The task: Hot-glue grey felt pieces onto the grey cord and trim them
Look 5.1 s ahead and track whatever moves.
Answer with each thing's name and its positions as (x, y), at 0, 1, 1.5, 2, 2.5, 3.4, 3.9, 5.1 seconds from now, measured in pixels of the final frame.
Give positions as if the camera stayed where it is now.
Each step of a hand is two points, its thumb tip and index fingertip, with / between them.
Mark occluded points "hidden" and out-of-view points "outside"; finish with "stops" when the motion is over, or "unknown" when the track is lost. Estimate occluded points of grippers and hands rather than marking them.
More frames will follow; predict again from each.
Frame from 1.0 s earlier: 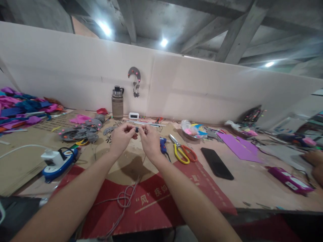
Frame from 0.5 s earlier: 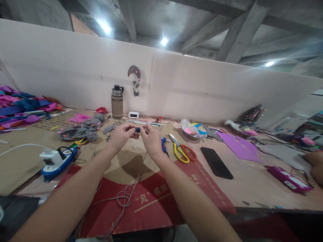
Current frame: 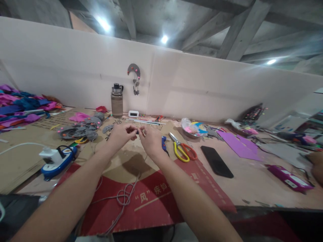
blue hot glue gun: (164, 143) (164, 143) (158, 135) (155, 131) (150, 123) (142, 128) (152, 126) (160, 139)
small blue-grey craft piece: (137, 132) (126, 121) (125, 120) (126, 122) (128, 124) (129, 125) (128, 124) (134, 127)
left hand: (137, 131)/(139, 131) (126, 120)/(126, 120) (124, 118)/(124, 119) (124, 120)/(124, 122) (126, 123)/(126, 124) (129, 124)/(128, 125) (127, 122)/(126, 124) (132, 127)/(133, 126)
right hand: (139, 130)/(139, 130) (127, 138)/(126, 137) unknown

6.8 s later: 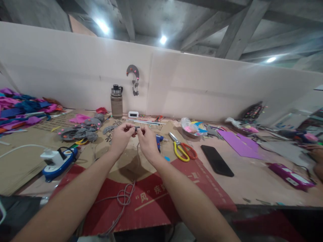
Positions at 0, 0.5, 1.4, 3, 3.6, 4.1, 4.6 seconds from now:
small blue-grey craft piece: (136, 128) (137, 129) (140, 130) (138, 130) (122, 121) (125, 122) (125, 124)
left hand: (135, 128)/(135, 128) (138, 129)/(137, 129) (141, 130)/(139, 132) (139, 131)/(138, 131) (123, 121)/(122, 122) (125, 122)/(124, 123) (126, 124)/(125, 125)

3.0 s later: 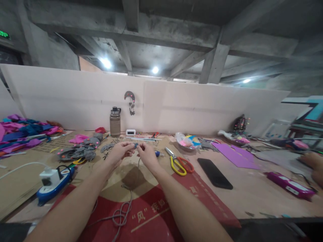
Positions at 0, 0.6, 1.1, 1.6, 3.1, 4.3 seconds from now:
blue hot glue gun: (157, 154) (157, 154) hidden hidden (145, 146) (146, 145)
small blue-grey craft piece: (136, 145) (121, 138) (123, 138) (124, 141) (130, 142) (131, 142)
left hand: (136, 145)/(135, 146) (122, 137)/(121, 138) (124, 138)/(123, 139) (124, 140)/(124, 142) (130, 142)/(129, 144) (131, 142)/(130, 145)

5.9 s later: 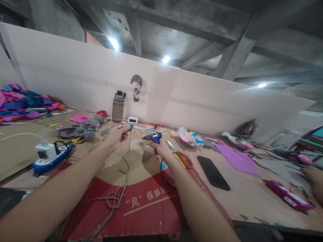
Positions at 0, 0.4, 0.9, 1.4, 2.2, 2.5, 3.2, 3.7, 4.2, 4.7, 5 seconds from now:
blue hot glue gun: (154, 138) (156, 142) (159, 147) stops
small blue-grey craft piece: (131, 127) (133, 127) (134, 129) (135, 130) (136, 132) (137, 133) (137, 136) (138, 138) (134, 133) (133, 130) (133, 130)
left hand: (131, 127)/(130, 128) (132, 127)/(132, 128) (133, 128)/(132, 129) (135, 129)/(133, 131) (135, 133)/(135, 135) (136, 132)/(136, 134) (136, 138)/(137, 138) (135, 140)/(138, 140) (135, 132)/(133, 131) (133, 129)/(131, 130) (134, 129)/(131, 130)
right hand: (154, 144)/(154, 146) (142, 135)/(145, 131) (136, 131)/(137, 132) (139, 131)/(138, 132) (139, 132)/(138, 131) (141, 132)/(139, 135) (139, 136)/(138, 137) (140, 138)/(139, 138) (139, 135)/(137, 134) (137, 136)/(135, 138) (137, 137)/(135, 139)

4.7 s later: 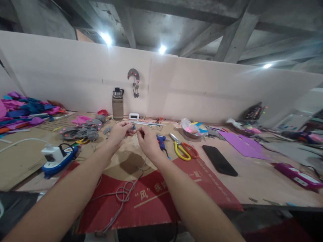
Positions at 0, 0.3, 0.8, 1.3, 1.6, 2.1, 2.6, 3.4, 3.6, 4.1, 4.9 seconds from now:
small blue-grey craft piece: (134, 126) (134, 126) (136, 126) (137, 125) (138, 128) (141, 129) stops
left hand: (134, 125)/(132, 126) (134, 125)/(132, 126) (136, 125)/(134, 125) (137, 125)/(136, 125) (140, 128)/(138, 128) (137, 125)/(141, 126) (136, 121)/(138, 130) (141, 129)/(139, 132) stops
right hand: (139, 131)/(137, 134) (139, 133)/(137, 135) (142, 129)/(141, 126) (138, 128)/(139, 125) (140, 128)/(140, 129) stops

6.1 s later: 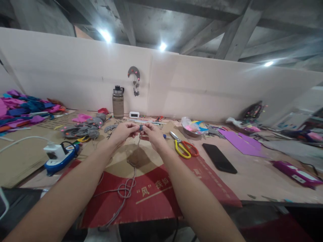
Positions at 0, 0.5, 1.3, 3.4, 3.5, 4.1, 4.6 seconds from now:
blue hot glue gun: (165, 136) (165, 136) (165, 136) (154, 116) (150, 115) (141, 118) (140, 119)
small blue-grey craft piece: (141, 128) (140, 127) (139, 126) (127, 116) (126, 116) (129, 116) (129, 116)
left hand: (141, 127)/(140, 129) (141, 127)/(141, 127) (140, 125)/(139, 126) (125, 116)/(125, 117) (125, 116)/(124, 117) (128, 117)/(128, 118) (128, 117)/(128, 117)
right hand: (142, 125)/(143, 127) (141, 128)/(142, 128) (143, 125)/(143, 129) (153, 129)/(152, 124) (151, 129)/(149, 124) (145, 132)/(144, 128) (145, 133)/(143, 129)

